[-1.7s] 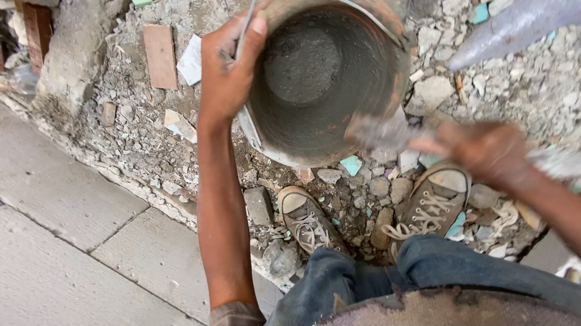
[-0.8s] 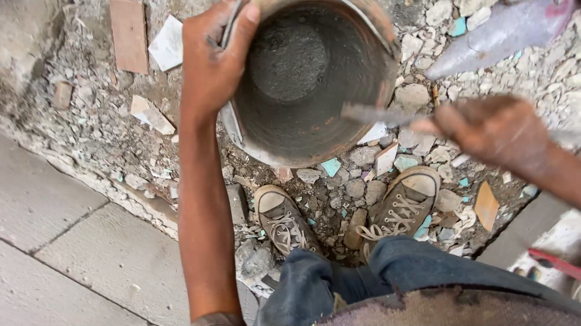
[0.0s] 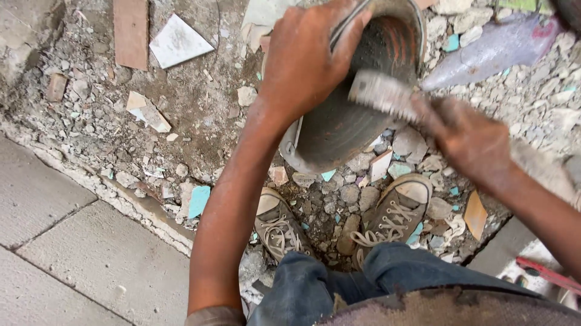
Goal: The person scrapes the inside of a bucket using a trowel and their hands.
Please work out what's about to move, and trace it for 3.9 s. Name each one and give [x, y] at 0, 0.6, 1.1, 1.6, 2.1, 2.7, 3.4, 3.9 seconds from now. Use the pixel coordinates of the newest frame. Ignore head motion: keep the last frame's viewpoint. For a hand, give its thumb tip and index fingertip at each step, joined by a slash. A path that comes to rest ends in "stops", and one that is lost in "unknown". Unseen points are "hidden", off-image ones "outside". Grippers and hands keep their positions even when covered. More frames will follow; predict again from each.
cement-stained bucket: [350, 95] [348, 82] [333, 80] [343, 86] [343, 102] [364, 72] [348, 72] [353, 66]
serrated metal scraper blade (trowel): [399, 100] [401, 93] [363, 143] [364, 143] [378, 121] [381, 170] [447, 107] [441, 124]
left hand: [358, 24]/[354, 9] [354, 3]/outside [280, 4]/outside [276, 59]/[266, 39] [290, 146]/[272, 125] [410, 109]/[426, 74] [431, 79]/[444, 48] [437, 82]/[448, 55]
right hand: [442, 115]/[415, 98] [445, 111]/[415, 94] [401, 160]/[376, 140] [394, 159]/[380, 142] [410, 146]/[400, 143] [364, 175]/[376, 152] [442, 112]/[448, 79] [434, 121]/[441, 106]

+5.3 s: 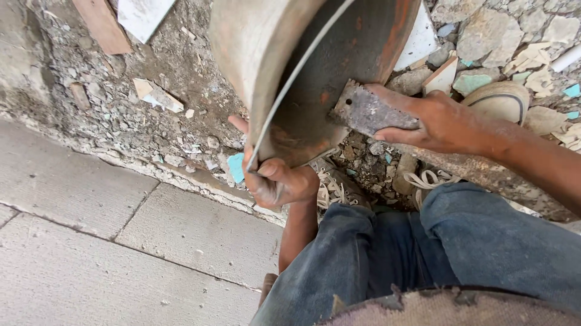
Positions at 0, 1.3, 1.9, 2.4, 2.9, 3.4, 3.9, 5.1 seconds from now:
cement-stained bucket: [304, 59] [287, 55] [265, 46] [276, 42] [279, 36] [277, 23] [284, 12] outside
serrated metal scraper blade (trowel): [386, 115] [360, 111] [451, 20] [438, 44] [445, 49] [459, 18] [446, 12] [412, 73]
left hand: [266, 167]/[254, 138] [261, 113]/[252, 82] [384, 40]/[387, 3] [388, 32]/outside [390, 32]/outside [407, 2]/outside outside [386, 72]/[388, 46]
right hand: [377, 142]/[362, 93] [357, 140]/[342, 83] [458, 25]/outside [450, 35]/[423, 11] [441, 55]/[436, 23] [499, 23]/outside [470, 22]/outside [415, 100]/[411, 42]

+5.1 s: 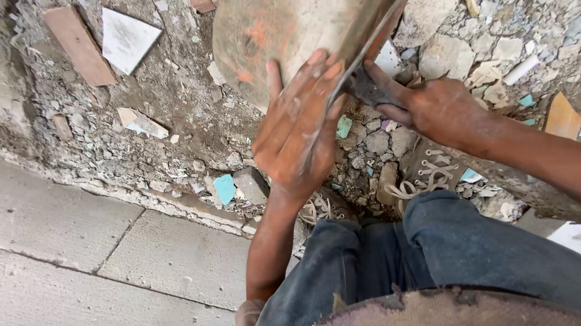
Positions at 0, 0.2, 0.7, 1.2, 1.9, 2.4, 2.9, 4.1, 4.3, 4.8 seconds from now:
cement-stained bucket: [304, 36] [312, 41] [314, 36] [319, 30] [319, 31] [317, 33] [312, 42] [317, 48] [314, 32] [308, 69]
serrated metal scraper blade (trowel): [377, 93] [378, 100] [377, 119] [370, 107] [373, 115] [378, 74] [380, 38] [388, 46] [372, 4] [337, 66]
left hand: [341, 98]/[336, 77] [334, 113]/[332, 95] [317, 103]/[313, 80] [319, 106]/[315, 83] [313, 110]/[306, 85] [318, 105]/[311, 83] [314, 107]/[308, 89] [315, 104]/[309, 87] [320, 100]/[313, 80] [310, 177]/[304, 159]
right hand: [383, 118]/[373, 66] [377, 125]/[369, 71] [372, 136]/[344, 90] [370, 132]/[354, 85] [364, 138]/[350, 87] [400, 89]/[374, 54] [415, 51]/[371, 21] [406, 50]/[348, 40] [381, 18]/outside [384, 88]/[378, 85]

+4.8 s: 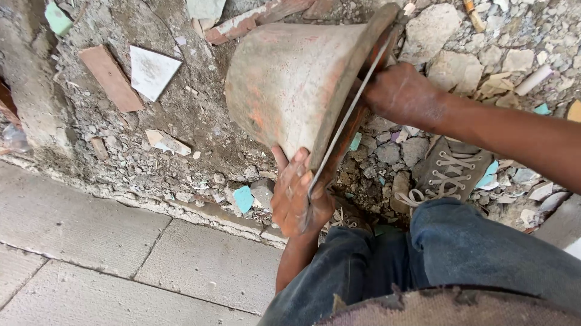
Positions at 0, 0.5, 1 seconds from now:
cement-stained bucket: [309, 86] [301, 96] [286, 99]
serrated metal scraper blade (trowel): [340, 79] [316, 123] [340, 154]
left hand: [313, 184]/[307, 167] [265, 202]/[271, 180] [237, 202]/[219, 187]
right hand: [390, 96]/[384, 93] [316, 143]/[298, 99] [346, 177]/[320, 132]

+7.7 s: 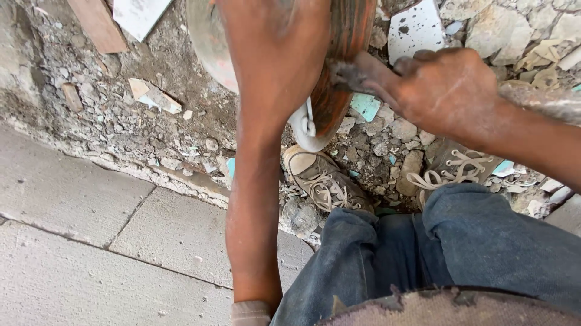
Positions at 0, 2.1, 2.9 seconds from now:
cement-stained bucket: [318, 54] [292, 55] [291, 45]
serrated metal scraper blade (trowel): [513, 93] outside [464, 33]
right hand: [398, 90]/[364, 60] outside [338, 45]/[342, 38]

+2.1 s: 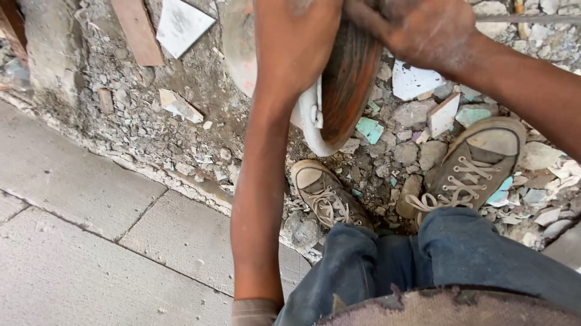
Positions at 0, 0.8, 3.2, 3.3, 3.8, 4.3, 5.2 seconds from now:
cement-stained bucket: [322, 68] [323, 58] [215, 112] [250, 127] [249, 143] [261, 75] [290, 69]
serrated metal scraper blade (trowel): [499, 18] [462, 69] [498, 5] [515, 6] [524, 10] [445, 60] [326, 44]
left hand: outside outside [231, 180]/[160, 183] [263, 205]/[212, 196] [170, 145]/[161, 129] [256, 85]/[224, 61] [299, 153]/[274, 126]
right hand: [388, 25]/[340, 6] [354, 72]/[357, 68] [514, 36]/[521, 18] [520, 33]/[526, 15] [535, 39]/[547, 12] [481, 90]/[474, 60] [348, 56]/[301, 35]

